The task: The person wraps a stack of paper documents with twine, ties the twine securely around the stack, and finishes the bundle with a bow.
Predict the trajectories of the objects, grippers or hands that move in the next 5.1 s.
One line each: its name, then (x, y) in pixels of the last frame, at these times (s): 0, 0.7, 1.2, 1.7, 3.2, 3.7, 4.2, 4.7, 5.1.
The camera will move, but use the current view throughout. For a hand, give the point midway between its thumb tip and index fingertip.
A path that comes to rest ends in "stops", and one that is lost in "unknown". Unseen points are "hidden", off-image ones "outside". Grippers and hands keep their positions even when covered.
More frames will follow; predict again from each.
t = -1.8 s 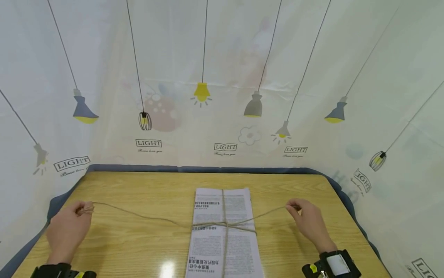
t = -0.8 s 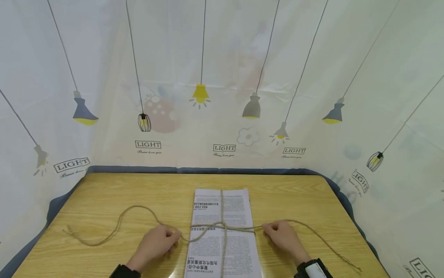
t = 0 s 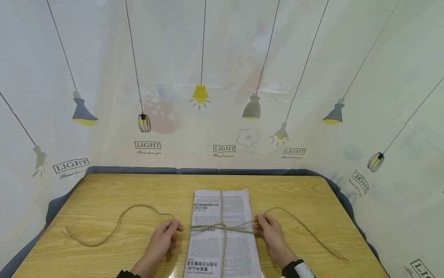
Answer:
brown jute twine: (222, 226) (222, 226) (221, 229) (220, 230) (222, 230) (218, 229) (212, 228) stops
left hand: (184, 219) (177, 218) (172, 219) (170, 220) (179, 209) (177, 208) (170, 204) (149, 195) (156, 185)
right hand: (255, 212) (261, 209) (260, 213) (260, 216) (249, 187) (216, 202) (212, 217) (219, 214) (228, 212)

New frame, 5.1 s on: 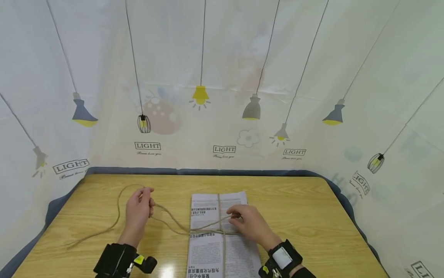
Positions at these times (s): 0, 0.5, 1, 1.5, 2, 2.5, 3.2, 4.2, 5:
left hand: (156, 186) (189, 179) (218, 193) (221, 194) (207, 194) (201, 191) (220, 216) (220, 213) (219, 212)
right hand: (228, 213) (232, 214) (235, 215) (235, 215) (235, 214) (235, 213) (236, 208) (227, 219) (243, 218)

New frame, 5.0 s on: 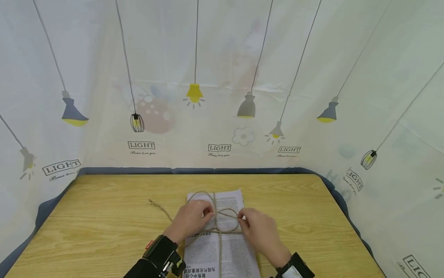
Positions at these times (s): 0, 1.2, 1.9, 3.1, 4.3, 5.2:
left hand: (215, 211) (183, 220) (146, 219) (121, 218) (198, 216) (194, 220)
right hand: (238, 216) (273, 217) (301, 213) (322, 221) (223, 222) (239, 217)

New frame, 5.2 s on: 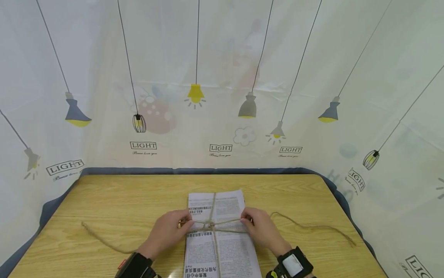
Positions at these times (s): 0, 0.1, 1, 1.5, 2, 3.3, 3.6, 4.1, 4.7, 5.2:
left hand: (195, 220) (194, 221) (191, 224) (191, 223) (189, 223) (196, 207) (205, 204) (215, 204) stops
right hand: (240, 217) (244, 218) (258, 225) (255, 226) (256, 226) (258, 225) (258, 223) (258, 221) (253, 211) (235, 200)

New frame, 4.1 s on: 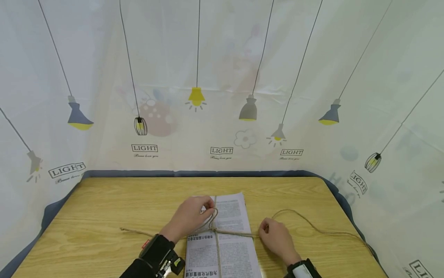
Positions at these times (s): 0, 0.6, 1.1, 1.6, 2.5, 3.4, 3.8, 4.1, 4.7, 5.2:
left hand: (216, 207) (218, 209) (218, 210) (217, 209) (216, 208) (212, 208) (205, 207) (196, 213) (183, 231) (181, 242)
right hand: (259, 224) (254, 213) (236, 203) (212, 215) (216, 211) (222, 213) (223, 214) (225, 213) stops

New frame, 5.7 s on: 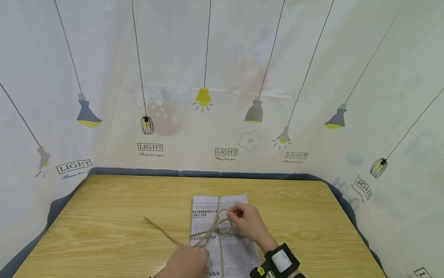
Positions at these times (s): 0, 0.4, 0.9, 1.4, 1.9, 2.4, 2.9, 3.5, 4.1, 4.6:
left hand: (205, 260) (201, 234) (195, 234) (184, 248) (221, 214) (220, 211) (220, 210) (218, 204) (216, 202) (213, 203)
right hand: (228, 210) (228, 210) (228, 211) (228, 210) (228, 210) (206, 252) (210, 258) (229, 253) (239, 252) (246, 238)

